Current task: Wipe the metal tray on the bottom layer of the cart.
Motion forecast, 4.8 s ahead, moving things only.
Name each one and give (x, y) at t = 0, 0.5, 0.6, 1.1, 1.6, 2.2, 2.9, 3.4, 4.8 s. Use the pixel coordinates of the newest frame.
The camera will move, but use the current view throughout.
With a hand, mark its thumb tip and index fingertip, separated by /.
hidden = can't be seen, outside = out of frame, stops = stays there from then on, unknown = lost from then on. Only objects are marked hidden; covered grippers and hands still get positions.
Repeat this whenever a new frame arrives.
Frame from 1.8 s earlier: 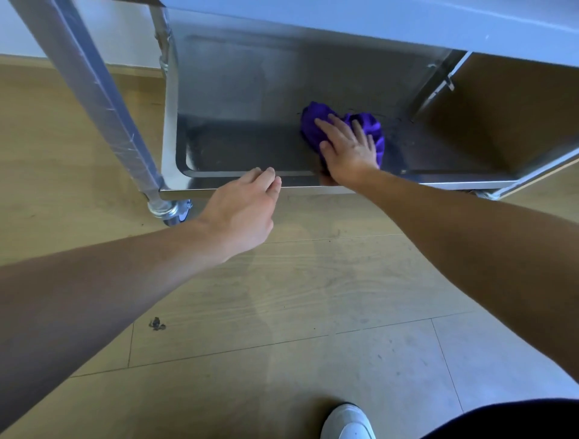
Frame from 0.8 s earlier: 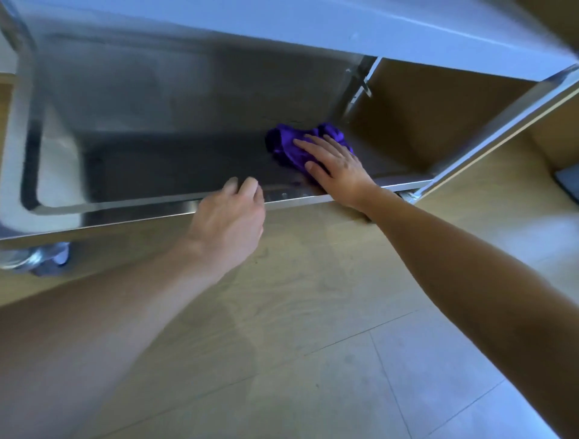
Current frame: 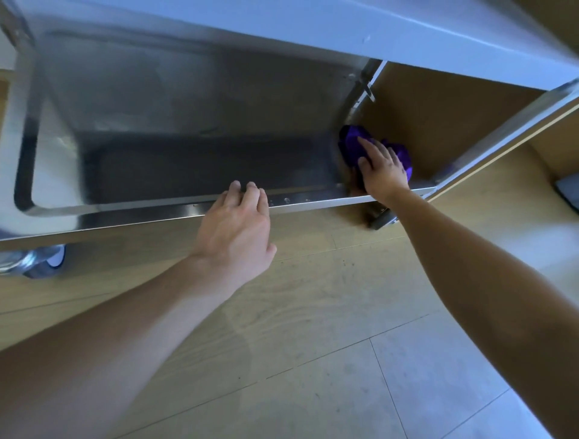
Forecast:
purple cloth: (373, 154) (399, 157) (399, 154) (362, 141) (320, 125) (347, 117) (348, 129) (298, 126) (71, 110)
left hand: (268, 235)/(262, 184) (289, 219)/(298, 178) (293, 223)/(299, 177) (286, 219)/(298, 178) (287, 220)/(298, 178) (285, 225)/(295, 184) (187, 222)/(195, 181) (136, 218)/(146, 184) (64, 206)/(67, 173)
right hand: (364, 158)/(361, 139) (394, 162)/(396, 144) (390, 155)/(394, 138) (356, 146)/(355, 127) (311, 130)/(304, 111) (333, 116)/(332, 98) (338, 129)/(339, 110) (282, 125)/(285, 105) (19, 98)/(19, 73)

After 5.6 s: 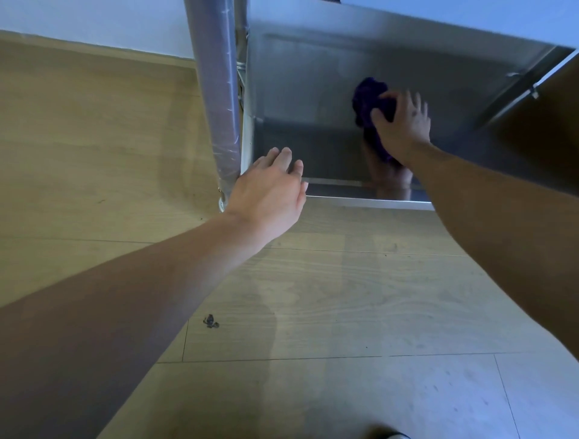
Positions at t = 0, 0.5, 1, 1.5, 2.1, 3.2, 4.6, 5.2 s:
purple cloth: (378, 116) (277, 111) (304, 125) (329, 138) (340, 145) (344, 145) (335, 169) (346, 118)
left hand: (300, 179)/(292, 163) (300, 179)/(291, 155) (304, 179)/(295, 158) (316, 133)/(298, 113) (305, 140)/(312, 135) (317, 154)/(321, 138) (315, 156)/(305, 162) (316, 101)/(325, 94)
right hand: (376, 114)/(383, 99) (261, 113)/(245, 100) (310, 134)/(293, 124) (342, 140)/(336, 105) (344, 154)/(343, 124) (354, 170)/(357, 149) (349, 161)/(355, 149) (388, 112)/(386, 94)

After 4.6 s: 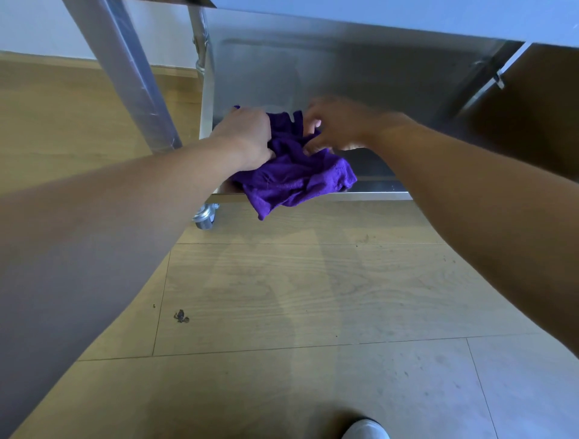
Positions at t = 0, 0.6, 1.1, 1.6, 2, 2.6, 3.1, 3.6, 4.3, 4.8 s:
purple cloth: (289, 163) (291, 112) (284, 125) (285, 125) (319, 110) (260, 95) (258, 97) (252, 107) (366, 102) (306, 72)
left hand: (269, 151)/(257, 157) (259, 98)/(268, 91) (265, 153)/(258, 131) (271, 149)/(260, 135) (268, 150)/(260, 137) (261, 149)/(254, 146) (261, 154)/(256, 136) (238, 184)/(236, 170) (327, 134)/(320, 128) (335, 136)/(331, 120)
right hand: (303, 154)/(309, 142) (331, 104)/(329, 87) (263, 138)/(254, 118) (273, 129)/(273, 101) (305, 116)/(307, 96) (251, 96)/(248, 79) (246, 102)/(240, 85) (243, 120)/(233, 102) (367, 107)/(367, 100) (296, 79)/(291, 64)

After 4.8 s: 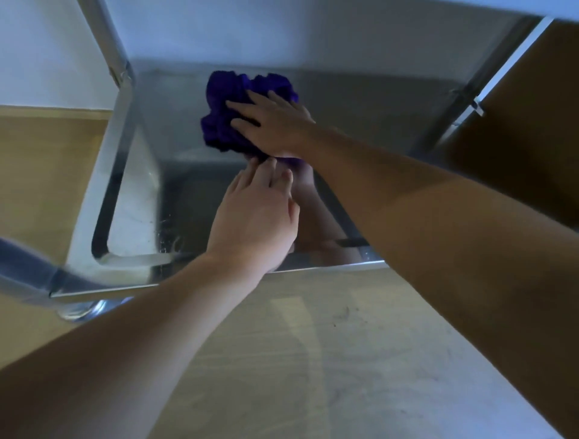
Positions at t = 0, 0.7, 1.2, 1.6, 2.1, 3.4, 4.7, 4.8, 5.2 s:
purple cloth: (249, 110) (301, 106) (423, 121) (469, 125) (430, 102) (343, 102) (464, 206) (461, 210) (411, 221)
left hand: (287, 193)/(282, 169) (293, 193)/(286, 176) (377, 197)/(370, 176) (381, 202)/(380, 182) (386, 204)/(379, 187) (382, 205)/(375, 186) (368, 200)/(379, 191) (345, 200)/(359, 189) (145, 265)/(162, 256)
right hand: (235, 119)/(230, 101) (287, 112)/(286, 96) (420, 123)/(422, 110) (466, 124)/(470, 111) (419, 94)/(422, 81) (337, 110)/(331, 91) (448, 223)/(448, 195) (444, 224)/(445, 197) (376, 242)/(380, 215)

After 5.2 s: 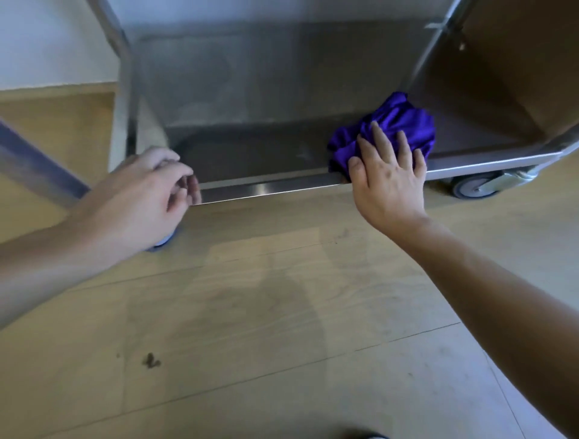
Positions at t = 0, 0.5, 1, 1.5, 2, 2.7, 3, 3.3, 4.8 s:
purple cloth: (384, 138) (214, 157) (190, 170) (129, 171) (149, 135) (218, 121) (232, 119) (385, 100) (259, 67)
left hand: (180, 189)/(190, 184) (139, 185)/(145, 179) (215, 162)/(218, 132) (152, 160)/(125, 129) (175, 118)/(153, 91) (181, 104)/(189, 80) (168, 127)/(165, 107) (223, 133)/(217, 113) (237, 141)/(230, 116)
right hand: (356, 158)/(360, 138) (179, 185)/(187, 156) (251, 135)/(240, 111) (238, 145)/(231, 118) (238, 149)/(234, 116) (243, 96)/(242, 78) (202, 128)/(198, 107) (359, 100)/(367, 84) (255, 74)/(252, 53)

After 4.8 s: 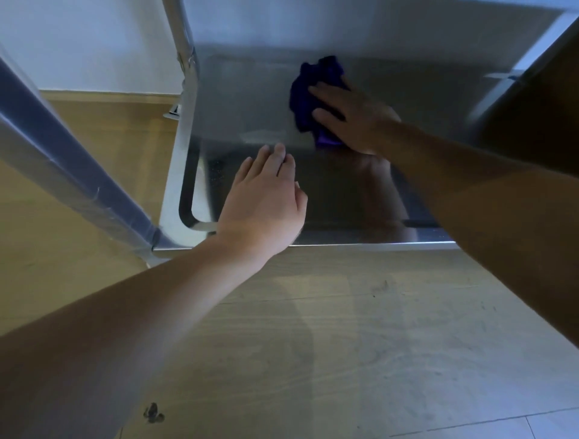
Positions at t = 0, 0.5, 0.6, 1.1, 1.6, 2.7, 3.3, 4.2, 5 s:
purple cloth: (322, 101) (308, 78) (266, 74) (311, 83) (481, 125) (574, 162) (403, 172) (346, 196) (331, 200)
left hand: (296, 181)/(289, 151) (303, 180)/(291, 146) (302, 182)/(292, 147) (302, 181)/(292, 153) (382, 207)/(377, 193) (382, 212)/(378, 198) (363, 183)/(372, 192) (273, 172)/(286, 179) (320, 221)/(317, 163)
right hand: (319, 109)/(317, 86) (293, 66)/(300, 58) (248, 69)/(249, 63) (308, 80)/(311, 72) (484, 128)/(492, 114) outside (383, 183)/(379, 155) (371, 174)/(383, 188) (363, 174)/(359, 154)

